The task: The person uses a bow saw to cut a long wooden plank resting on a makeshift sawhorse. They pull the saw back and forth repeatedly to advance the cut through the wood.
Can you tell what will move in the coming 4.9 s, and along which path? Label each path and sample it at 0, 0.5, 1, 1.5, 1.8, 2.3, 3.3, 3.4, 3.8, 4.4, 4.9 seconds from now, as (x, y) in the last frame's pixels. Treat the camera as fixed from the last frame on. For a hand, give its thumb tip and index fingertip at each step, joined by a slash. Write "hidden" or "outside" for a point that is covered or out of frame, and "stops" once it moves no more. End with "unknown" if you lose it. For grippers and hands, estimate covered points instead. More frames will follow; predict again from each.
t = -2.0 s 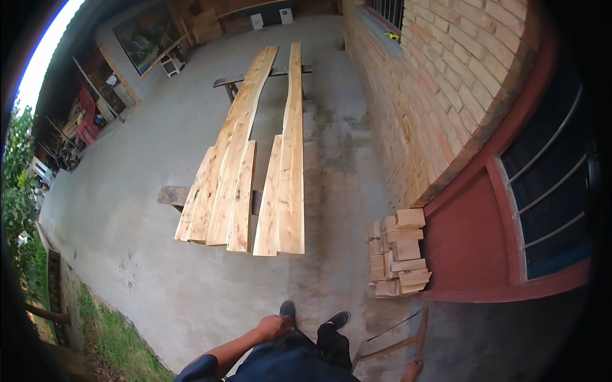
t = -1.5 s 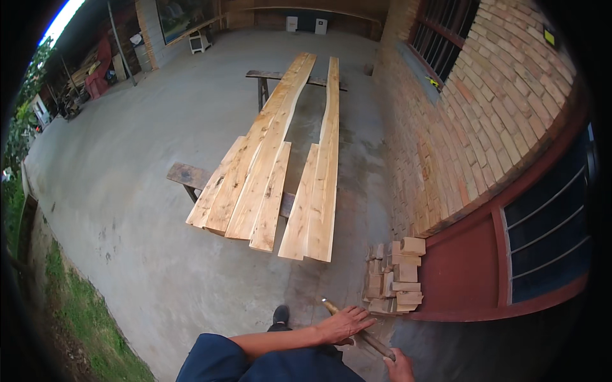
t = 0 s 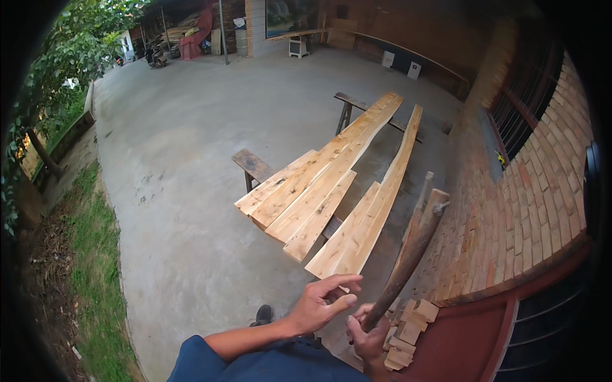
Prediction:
wooden bow saw: (411, 239) (315, 168) (308, 117) (321, 132) (317, 133) (331, 134) (342, 138) (341, 138) (328, 137) (332, 149) (316, 115)
long knotty wooden plank with a wide stepped end: (316, 166) (316, 166) (316, 166) (325, 167) (327, 166) (321, 155) (324, 156) stops
left hand: (358, 300)/(361, 284) (241, 246)/(246, 251) (238, 232)/(240, 237) (257, 222)/(261, 230) (260, 223)/(264, 230) (245, 210)/(249, 220) (247, 207)/(246, 213) (247, 208)/(246, 214) (234, 210)/(233, 214) (159, 203)/(157, 206) (175, 168)/(173, 172)
right hand: (347, 319)/(355, 316) (337, 229)/(344, 225) (322, 133)/(325, 134) (328, 135)/(331, 137) (317, 136)/(320, 137) (336, 134)/(340, 134) (342, 148)/(346, 150) (340, 150)/(345, 151) (326, 151)/(330, 152) (337, 150)/(337, 150) (307, 122)/(306, 122)

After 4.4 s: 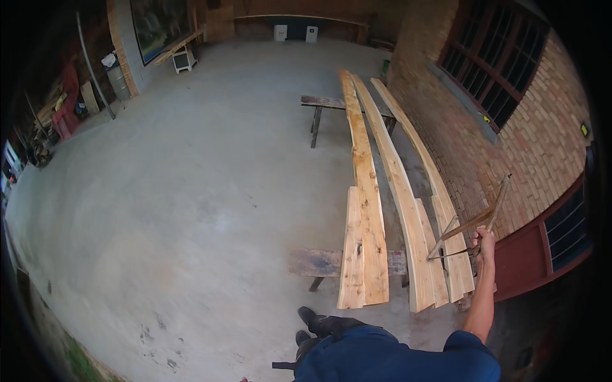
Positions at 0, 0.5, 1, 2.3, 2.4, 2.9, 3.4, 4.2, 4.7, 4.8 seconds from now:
wooden bow saw: (469, 224) (449, 198) (407, 143) (401, 178) (400, 178) (368, 169) (301, 149) (305, 149) (302, 152) (305, 155)
long knotty wooden plank with a wide stepped end: (368, 196) (368, 196) (368, 196) (368, 196) (368, 196) (366, 202) (358, 214) (363, 222) (371, 226) (370, 227)
left hand: (241, 372)/(246, 378) (216, 328)/(220, 334) (184, 249)/(189, 257) (340, 154)/(341, 154) (347, 159)/(348, 160) (354, 166)/(356, 170) (372, 199)/(379, 202) (375, 203)/(370, 203) (370, 193)/(375, 196) (369, 192)/(372, 196)
right hand: (479, 227)/(480, 227) (438, 208)/(439, 210) (409, 168)/(413, 172) (361, 149)/(352, 156) (361, 143)/(352, 149) (343, 127)/(336, 129) (299, 118)/(303, 114) (303, 124)/(306, 120) (315, 138)/(318, 132) (318, 141)/(321, 135)

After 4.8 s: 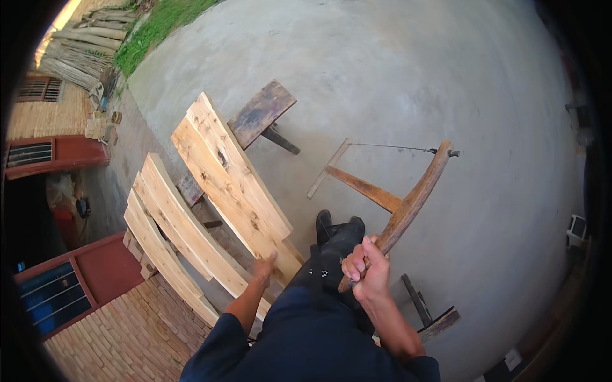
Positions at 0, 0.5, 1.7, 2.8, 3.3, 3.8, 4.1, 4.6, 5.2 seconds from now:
wooden bow saw: (365, 189) (319, 221) (311, 191) (340, 190) (304, 232) (314, 245) (315, 248) (321, 258) (317, 264)
left hand: (276, 252)/(273, 254) (269, 256)/(263, 252) (285, 214)/(284, 211) (284, 213)/(282, 209) (286, 215)/(287, 213) (291, 288)/(287, 287) (291, 295)/(283, 294) (290, 308)/(281, 306) (287, 310)/(277, 309)
right hand: (366, 237)/(370, 254) (318, 260)/(318, 273) (317, 225)/(320, 242) (329, 217)/(331, 233) (295, 269)/(294, 283) (301, 304)/(299, 312) (296, 314)/(295, 321) (294, 332)/(292, 337) (286, 338)/(285, 341)

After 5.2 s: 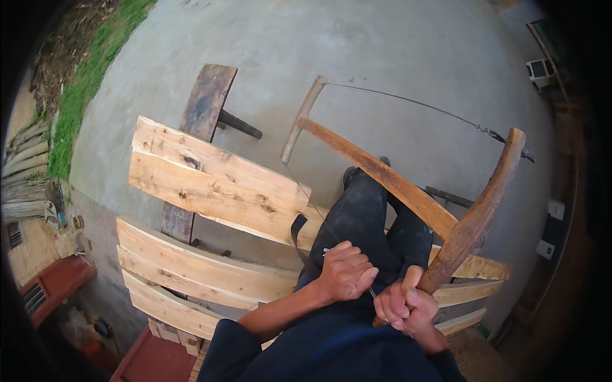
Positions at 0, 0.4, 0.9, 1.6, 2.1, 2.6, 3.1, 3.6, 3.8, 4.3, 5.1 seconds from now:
wooden bow saw: (379, 172) (388, 171) (386, 174) (390, 182) (391, 182) (396, 184) (392, 178) (395, 184) (399, 190) (376, 170) (383, 177)
left hand: (376, 266)/(363, 275) (330, 222)/(330, 218) (297, 185)/(298, 182) (297, 184)/(297, 183) (296, 184)/(297, 183) (295, 185)/(296, 182) (294, 185)/(296, 182) (295, 185)/(296, 182) (295, 184)/(296, 181) (310, 191)/(310, 188) (360, 248)/(345, 257)
right hand: (412, 286)/(411, 294) (427, 287)/(426, 294) (421, 286)/(421, 293) (425, 302)/(425, 306) (414, 294)/(415, 299) (417, 303)/(420, 306) (410, 290)/(412, 294) (415, 302)/(416, 305) (419, 311)/(421, 313) (392, 266)/(397, 273) (410, 295)/(413, 299)

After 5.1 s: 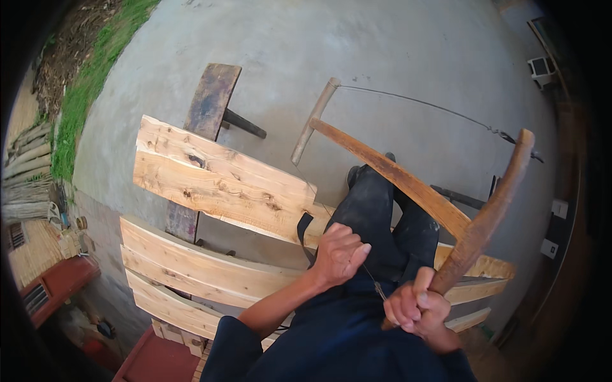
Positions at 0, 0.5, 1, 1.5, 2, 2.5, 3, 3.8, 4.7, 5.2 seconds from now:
wooden bow saw: (390, 171) (397, 173) (380, 154) (361, 149) (379, 156) (375, 145) (380, 154) (349, 137) (375, 151) (379, 157)
left hand: (367, 244)/(352, 254) (364, 245)/(350, 255) (345, 219)/(335, 232) (350, 213)/(338, 227) (353, 221)/(344, 235) (357, 252)/(357, 228) (381, 281)/(376, 272) (366, 238)/(351, 236) (380, 268)/(369, 265) (379, 261)/(364, 264)
right hand: (419, 290)/(422, 295) (414, 292)/(417, 298) (381, 250)/(388, 260) (395, 235)/(399, 250) (401, 250)/(404, 262) (373, 237)/(372, 248) (405, 261)/(401, 278) (368, 206)/(371, 227) (400, 246)/(397, 272) (401, 253)/(400, 272)

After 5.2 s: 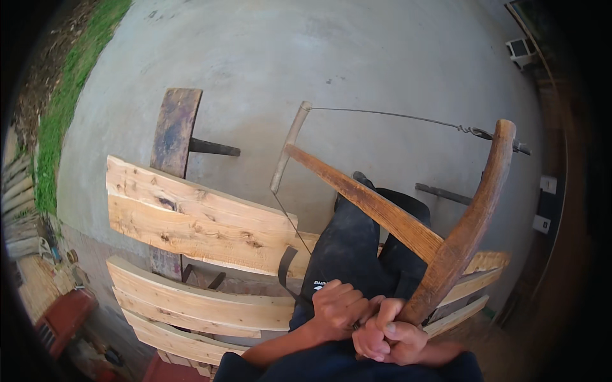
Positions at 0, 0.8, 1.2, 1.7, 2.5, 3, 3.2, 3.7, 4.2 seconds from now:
wooden bow saw: (363, 198) (334, 176) (342, 190) (349, 191) (314, 174) (332, 188) (328, 183) (342, 192) (355, 200)
left hand: (369, 302)/(353, 309) (348, 276)/(336, 274) (370, 287)/(352, 298) (368, 291)/(352, 298) (338, 258)/(326, 257) (361, 286)/(345, 288) (356, 279)/(340, 281) (362, 290)/(349, 294) (366, 306)/(351, 307)
right hand: (390, 316)/(388, 330) (349, 261)/(354, 276) (379, 294)/(379, 312) (375, 295)/(376, 314) (327, 237)/(331, 259) (374, 295)/(380, 314) (363, 281)/(370, 304) (383, 315)/(386, 327) (388, 336)/(390, 343)

